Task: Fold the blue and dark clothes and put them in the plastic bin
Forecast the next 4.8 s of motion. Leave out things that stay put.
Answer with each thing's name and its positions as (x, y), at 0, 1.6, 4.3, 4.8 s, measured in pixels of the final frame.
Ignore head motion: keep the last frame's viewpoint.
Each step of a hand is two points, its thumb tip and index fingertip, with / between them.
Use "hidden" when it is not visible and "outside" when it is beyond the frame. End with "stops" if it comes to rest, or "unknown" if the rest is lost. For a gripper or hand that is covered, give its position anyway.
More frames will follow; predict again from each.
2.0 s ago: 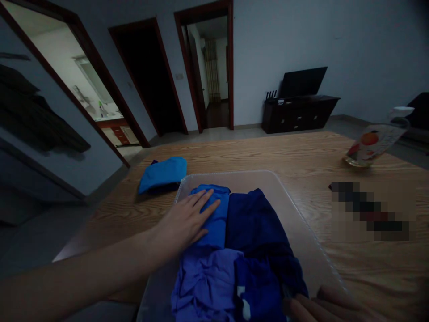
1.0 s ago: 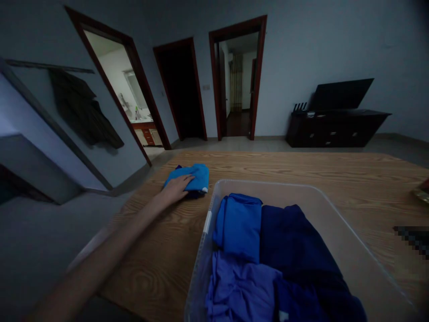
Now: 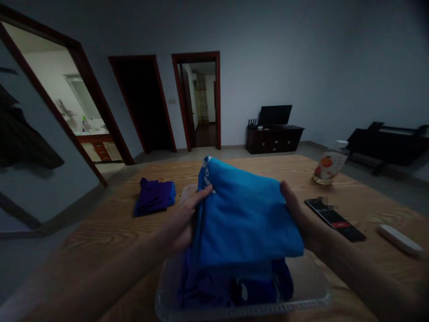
light blue garment with white patch: (243, 217) (245, 223) (214, 271) (214, 271)
dark purple garment: (153, 196) (153, 196) (161, 191) (163, 192)
left hand: (215, 187)/(221, 190) (213, 190)/(227, 199) (159, 196)/(161, 193) (164, 191)/(157, 187)

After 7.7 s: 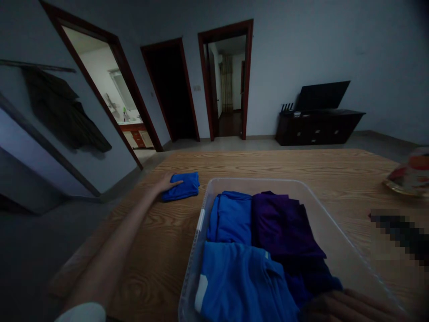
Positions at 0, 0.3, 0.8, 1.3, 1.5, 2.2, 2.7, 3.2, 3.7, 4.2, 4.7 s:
bright blue garment: (182, 186) (182, 188) (193, 185) (237, 256) (243, 272) (274, 293) (276, 291) (265, 281) (270, 244) (261, 223) (265, 237)
left hand: (187, 183)/(180, 179) (184, 179)/(179, 176) (177, 158)/(182, 152) unknown

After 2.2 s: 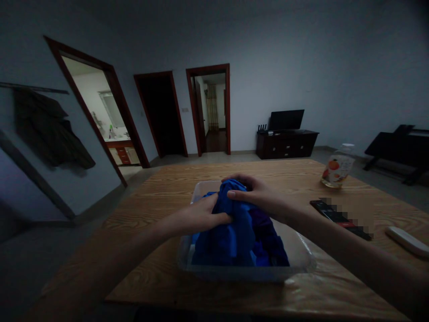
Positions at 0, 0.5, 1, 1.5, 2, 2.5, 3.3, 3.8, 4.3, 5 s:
bright blue garment: (228, 219) (227, 213) (233, 235) (228, 197) (233, 206) (233, 209) (220, 205) (230, 216) (248, 244) (239, 194)
left hand: (232, 217)/(234, 199) (208, 206)/(220, 193) (209, 248)/(212, 243) (201, 185)/(203, 188) (210, 217)/(211, 221) (204, 225)/(208, 232) (218, 177)/(217, 189) (215, 182)/(222, 187) (219, 211)/(218, 202) (221, 199)/(228, 168)
right hand: (228, 193)/(224, 180) (250, 198)/(235, 192) (270, 244)/(252, 238) (256, 186)/(259, 191) unknown

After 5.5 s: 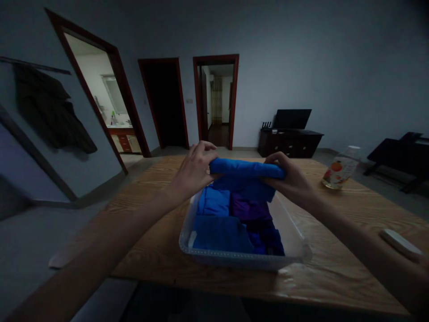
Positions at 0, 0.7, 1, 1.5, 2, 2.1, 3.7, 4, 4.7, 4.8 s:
bright blue garment: (245, 177) (221, 198) (219, 197) (217, 196) (217, 192) stops
left hand: (220, 171)/(221, 162) (219, 214)/(207, 217) (217, 203)/(217, 202) (216, 220)/(224, 193) (215, 227)/(223, 196) (215, 226)/(223, 195) (258, 232)/(262, 201) (272, 208)/(259, 192) (276, 227)/(258, 198) (276, 226)/(259, 197)
right hand: (261, 176)/(265, 167) (216, 181)/(213, 180) (216, 184)/(208, 179) (253, 229)/(248, 221) (260, 230)/(250, 221) (260, 228)/(251, 222) unknown

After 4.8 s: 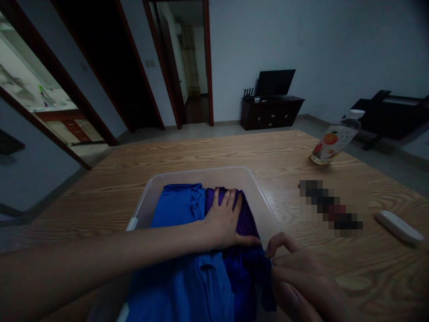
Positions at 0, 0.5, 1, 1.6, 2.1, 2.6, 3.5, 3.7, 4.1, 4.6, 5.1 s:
left hand: (264, 243)/(241, 195) (223, 244)/(220, 194) (223, 252)/(221, 193) (220, 252)/(220, 196) (218, 245)/(221, 194) (149, 311)/(177, 277) (167, 298)/(190, 262) (162, 307)/(183, 263) (179, 289)/(188, 231) unknown
right hand: (273, 286)/(273, 308) (247, 242)/(241, 238) (243, 236)/(221, 194) (245, 234)/(224, 199) (239, 228)/(226, 201) outside/(189, 301) outside/(179, 268) (210, 303)/(202, 276) (270, 251)/(267, 201) (304, 268)/(271, 226) (293, 284)/(275, 251)

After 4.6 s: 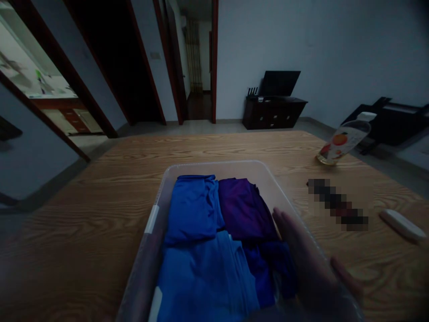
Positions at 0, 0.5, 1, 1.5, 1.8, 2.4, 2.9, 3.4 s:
dark blue printed jersey: (271, 270) (271, 270) (273, 269) (273, 270) (273, 267) (273, 262) (242, 220) (225, 226)
right hand: (325, 257)/(287, 219) (326, 268)/(307, 238) (328, 285)/outside (329, 287)/outside (335, 288)/outside (311, 284)/(313, 198) (256, 190)/(245, 183) (230, 198)/(225, 195)

